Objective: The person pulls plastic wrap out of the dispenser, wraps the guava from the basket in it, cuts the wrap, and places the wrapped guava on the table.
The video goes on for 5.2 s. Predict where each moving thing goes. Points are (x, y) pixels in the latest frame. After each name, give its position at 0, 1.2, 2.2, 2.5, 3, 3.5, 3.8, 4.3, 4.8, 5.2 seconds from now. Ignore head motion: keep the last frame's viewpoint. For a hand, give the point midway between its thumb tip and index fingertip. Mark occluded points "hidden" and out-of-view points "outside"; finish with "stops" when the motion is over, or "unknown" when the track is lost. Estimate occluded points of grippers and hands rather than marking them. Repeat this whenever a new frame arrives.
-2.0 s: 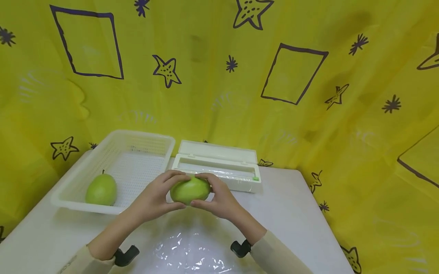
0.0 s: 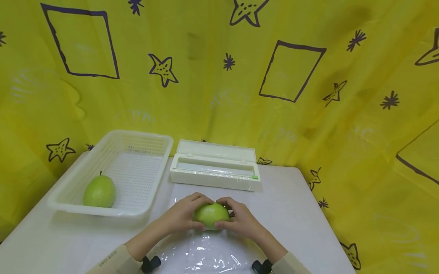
clear plastic wrap sheet: (209, 237) (209, 237) (209, 237) (209, 237) (207, 232) (208, 229) (208, 223) (210, 219) (211, 213) (211, 210)
left hand: (212, 216) (208, 213) (165, 266) (162, 268) (161, 265) (161, 263) (164, 254) (168, 239) (169, 228) (168, 219)
right hand: (218, 214) (220, 212) (251, 263) (254, 267) (248, 268) (247, 264) (250, 254) (257, 243) (259, 242) (259, 236)

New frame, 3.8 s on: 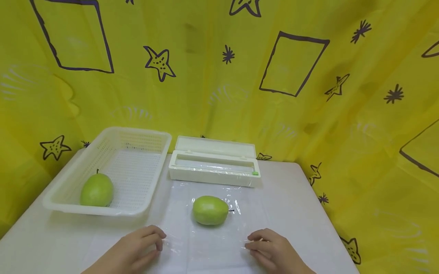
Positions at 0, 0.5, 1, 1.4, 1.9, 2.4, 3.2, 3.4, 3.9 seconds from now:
clear plastic wrap sheet: (209, 222) (210, 218) (211, 212) (211, 209) (208, 205) (207, 202) (210, 199) (210, 199) (213, 198)
left hand: (164, 253) (167, 239) (168, 227) (167, 218) (166, 204) (166, 196) (177, 206) (186, 212) (224, 194)
right hand: (251, 252) (258, 241) (260, 240) (260, 233) (255, 212) (244, 200) (243, 200) stops

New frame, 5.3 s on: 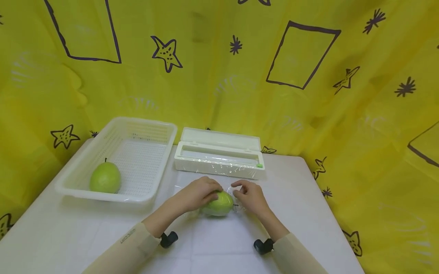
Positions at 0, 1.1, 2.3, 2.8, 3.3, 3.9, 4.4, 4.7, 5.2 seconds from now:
clear plastic wrap sheet: (217, 196) (217, 195) (216, 197) (214, 194) (209, 194) stops
left hand: (223, 196) (223, 196) (220, 194) (215, 184) (196, 223) (191, 203) (194, 211) (195, 217) (193, 201)
right hand: (237, 189) (218, 204) (219, 200) (214, 199) (213, 199) (214, 202) stops

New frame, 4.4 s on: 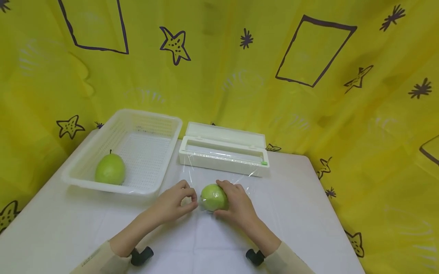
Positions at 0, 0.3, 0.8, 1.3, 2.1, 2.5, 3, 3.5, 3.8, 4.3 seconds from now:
left hand: (198, 207) (199, 213) (198, 197) (204, 179) (207, 204) (215, 195) (216, 189) (217, 185) (218, 186) (223, 187)

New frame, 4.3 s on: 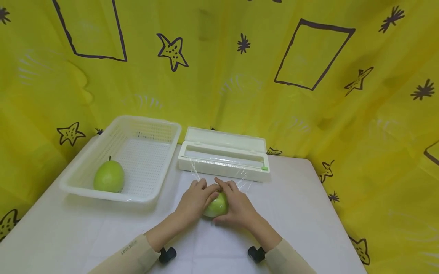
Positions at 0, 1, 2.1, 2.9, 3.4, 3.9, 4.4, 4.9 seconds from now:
green guava: (216, 204) (219, 197) (218, 197) (216, 193) (217, 191) (215, 193) (215, 192) (215, 186)
clear plastic wrap sheet: (217, 196) (221, 191) (224, 191) (217, 186) (217, 185) (216, 186) (216, 186) (216, 181)
right hand: (216, 201) (229, 195) (234, 193) (220, 196) (221, 194) (220, 194) (220, 192) (221, 188)

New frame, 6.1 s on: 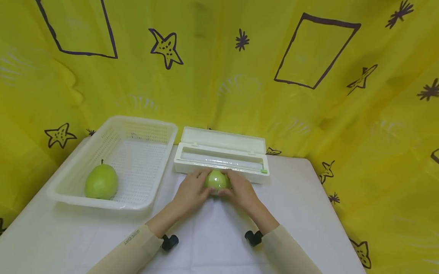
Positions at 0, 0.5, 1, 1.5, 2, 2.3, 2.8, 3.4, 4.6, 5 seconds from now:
left hand: (217, 179) (218, 177) (216, 182) (216, 180) (218, 184) (219, 183) (218, 182) (217, 183) (218, 183) (199, 174)
right hand: (222, 182) (219, 184) (218, 181) (218, 181) (230, 179) (240, 189) (236, 181) (232, 188) (238, 183) (215, 186)

